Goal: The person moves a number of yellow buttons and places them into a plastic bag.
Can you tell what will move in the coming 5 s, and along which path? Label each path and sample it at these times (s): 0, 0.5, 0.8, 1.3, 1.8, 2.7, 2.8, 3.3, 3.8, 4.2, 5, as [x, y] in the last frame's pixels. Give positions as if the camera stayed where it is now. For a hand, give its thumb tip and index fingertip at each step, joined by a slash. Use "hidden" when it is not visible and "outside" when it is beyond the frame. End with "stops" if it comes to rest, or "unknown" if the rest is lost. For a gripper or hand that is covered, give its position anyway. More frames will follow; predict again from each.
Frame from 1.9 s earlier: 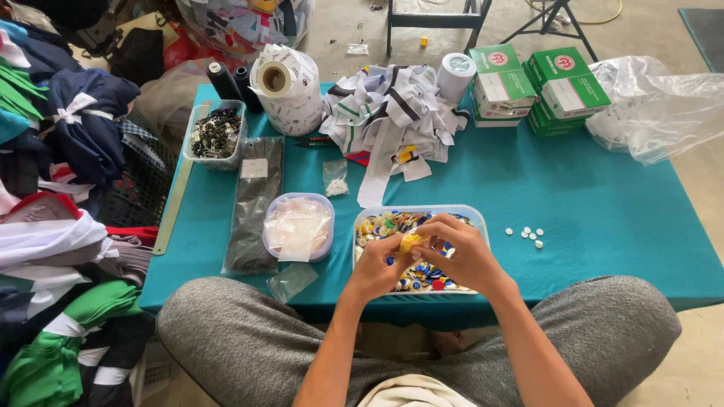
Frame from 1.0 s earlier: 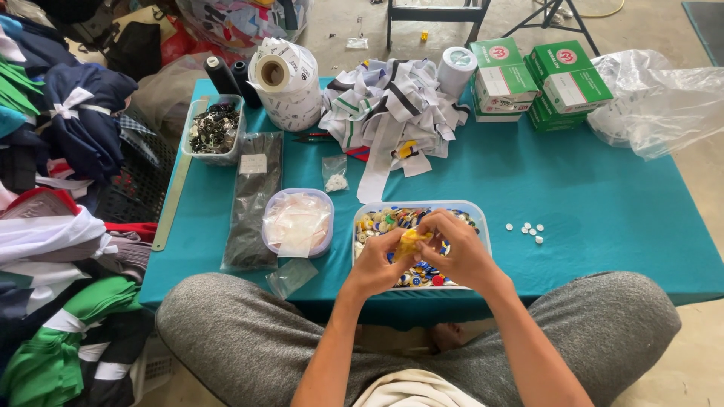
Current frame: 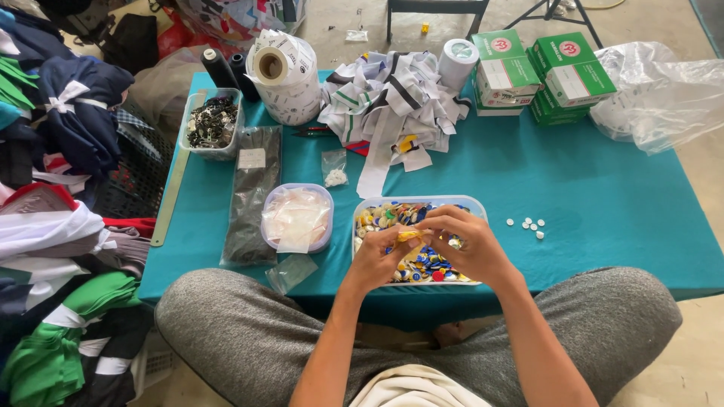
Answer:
small clear plastic bag of yellow buttons: [408, 235] [407, 233] [391, 225] [377, 225] [379, 224] [384, 226] [386, 227] [401, 235] [402, 238] [401, 226] [390, 219]
left hand: [418, 242]/[426, 237] [422, 249]/[418, 222] [417, 234]/[398, 212] [398, 225]/[382, 215] [401, 224]/[385, 214] [410, 227]/[391, 216] [412, 228]/[393, 218] [423, 241]/[411, 233] [426, 246]/[412, 234] [418, 239]/[406, 215] [404, 224]/[393, 217]
right hand: [425, 237]/[415, 230] [428, 226]/[416, 224] [433, 227]/[424, 217] [401, 247]/[400, 239] [404, 243]/[401, 241] [427, 233]/[416, 223] [430, 229]/[417, 220] [425, 222]/[419, 218] [430, 224]/[421, 218] [432, 221]/[425, 203] [431, 224]/[421, 220]

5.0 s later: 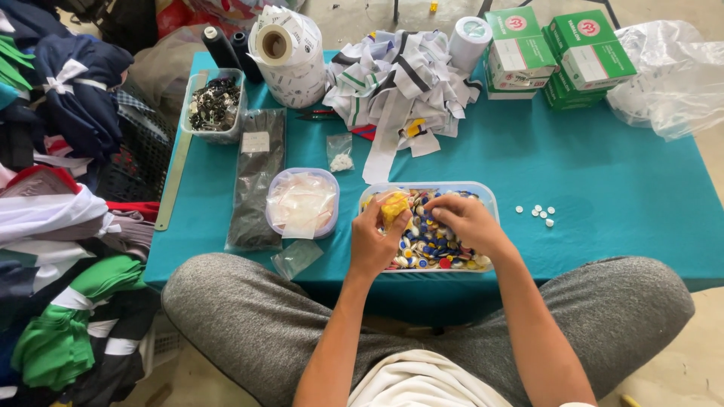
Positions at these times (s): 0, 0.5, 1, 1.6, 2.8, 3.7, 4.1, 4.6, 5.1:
small clear plastic bag of yellow buttons: [394, 207] [395, 208] [395, 207] [398, 218] [379, 214] stops
left hand: [408, 212]/[398, 205] [411, 214]/[398, 206] [412, 214]/[397, 207] [426, 222]/[409, 203] [395, 206]/[388, 208] stops
right hand: [436, 212]/[425, 208] [435, 220]/[425, 202] [437, 219]/[430, 213] [442, 209]/[437, 203] [411, 237]/[409, 229] [408, 226]/[407, 226] [401, 238]/[404, 222] [410, 224]/[407, 212] [433, 210]/[425, 198]

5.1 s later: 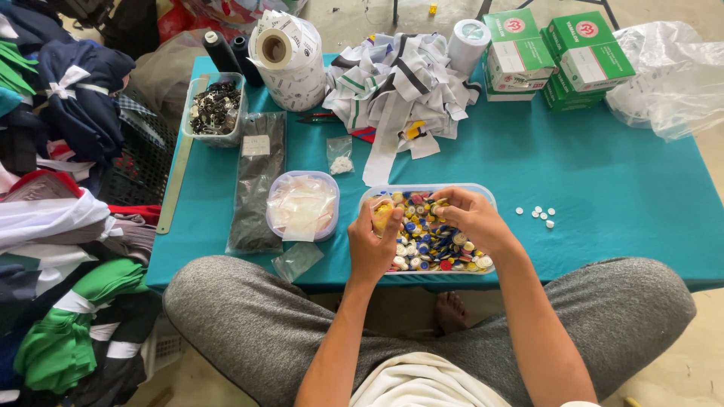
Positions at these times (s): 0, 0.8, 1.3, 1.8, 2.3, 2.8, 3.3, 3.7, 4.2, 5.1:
small clear plastic bag of yellow buttons: [382, 213] [384, 212] [385, 213] [385, 214] [386, 213] [386, 213] [399, 221] [411, 226] [412, 220] [410, 218]
left hand: [398, 209]/[390, 208] [402, 209]/[392, 204] [402, 209]/[392, 205] [402, 209]/[392, 205] [403, 210]/[393, 206] [403, 211]/[393, 207] [424, 221]/[407, 213] [434, 234]/[420, 216] [427, 232]/[417, 215] [425, 228]/[416, 212]
right hand: [436, 211]/[429, 199] [436, 215]/[430, 190] [435, 210]/[430, 196] [431, 217]/[429, 206] [434, 211]/[432, 200] [443, 207]/[435, 195] [441, 206]/[435, 195] [433, 215]/[430, 203] [452, 205]/[444, 194] [443, 210]/[440, 198]

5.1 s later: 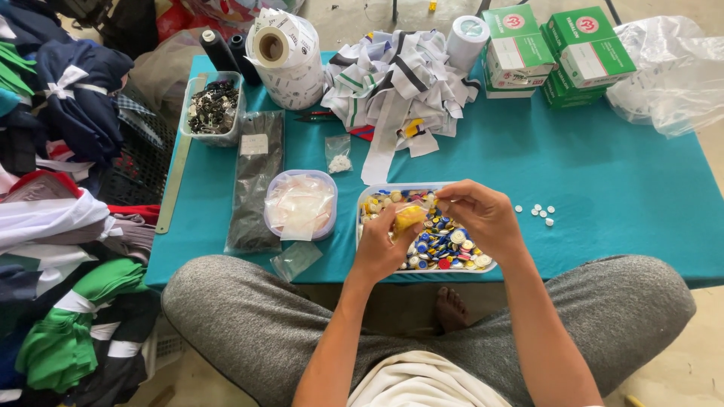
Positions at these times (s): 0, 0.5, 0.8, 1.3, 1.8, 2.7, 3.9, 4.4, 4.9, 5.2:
small clear plastic bag of yellow buttons: [408, 216] [414, 222] [411, 223] [411, 226] [412, 226] [418, 221] [399, 200] [394, 206] [410, 231] [405, 210]
left hand: [423, 227]/[414, 211] [429, 235]/[424, 216] [424, 230]/[423, 219] [427, 231]/[428, 223] [425, 232]/[426, 222] [429, 231]/[425, 224] [413, 208]/[408, 200] [405, 211]/[401, 202] [424, 235]/[419, 225] [417, 216]/[413, 203]
right hand: [440, 208]/[438, 196] [433, 205]/[425, 203] [424, 229]/[414, 218] [428, 229]/[417, 224] [430, 230]/[416, 221] [433, 221]/[420, 216] [438, 219]/[424, 216] [417, 233]/[420, 229] [434, 243]/[425, 241] [450, 220]/[439, 214]

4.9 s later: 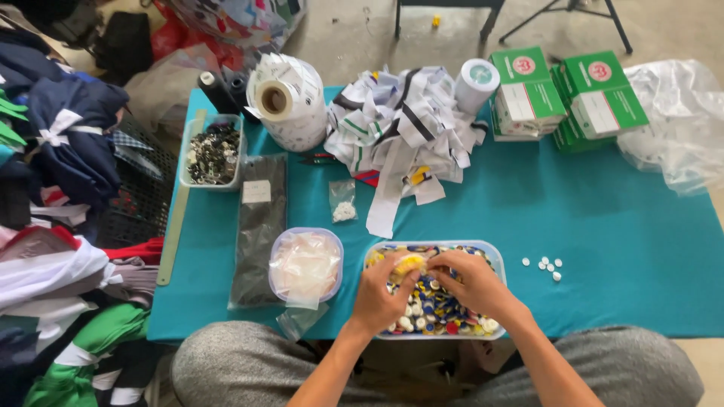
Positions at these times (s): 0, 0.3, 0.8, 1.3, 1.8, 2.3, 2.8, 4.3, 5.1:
small clear plastic bag of yellow buttons: [408, 265] [403, 244] [410, 259] [413, 255] [398, 247] [392, 249] [390, 248] [407, 267] [416, 266]
left hand: [423, 269]/[417, 257] [415, 251]/[411, 236] [432, 270]/[418, 251] [421, 269]/[416, 257] [413, 254]/[408, 245] [411, 253]/[397, 232] [407, 249]/[393, 226] [431, 276]/[421, 257] [433, 285]/[427, 265]
right hand: [432, 273]/[423, 270] [448, 250]/[437, 244] [438, 244]/[431, 234] [438, 248]/[428, 244] [437, 262]/[429, 246] [450, 243]/[438, 233] [464, 244]/[440, 233] [422, 264]/[411, 259] [438, 262]/[433, 263]

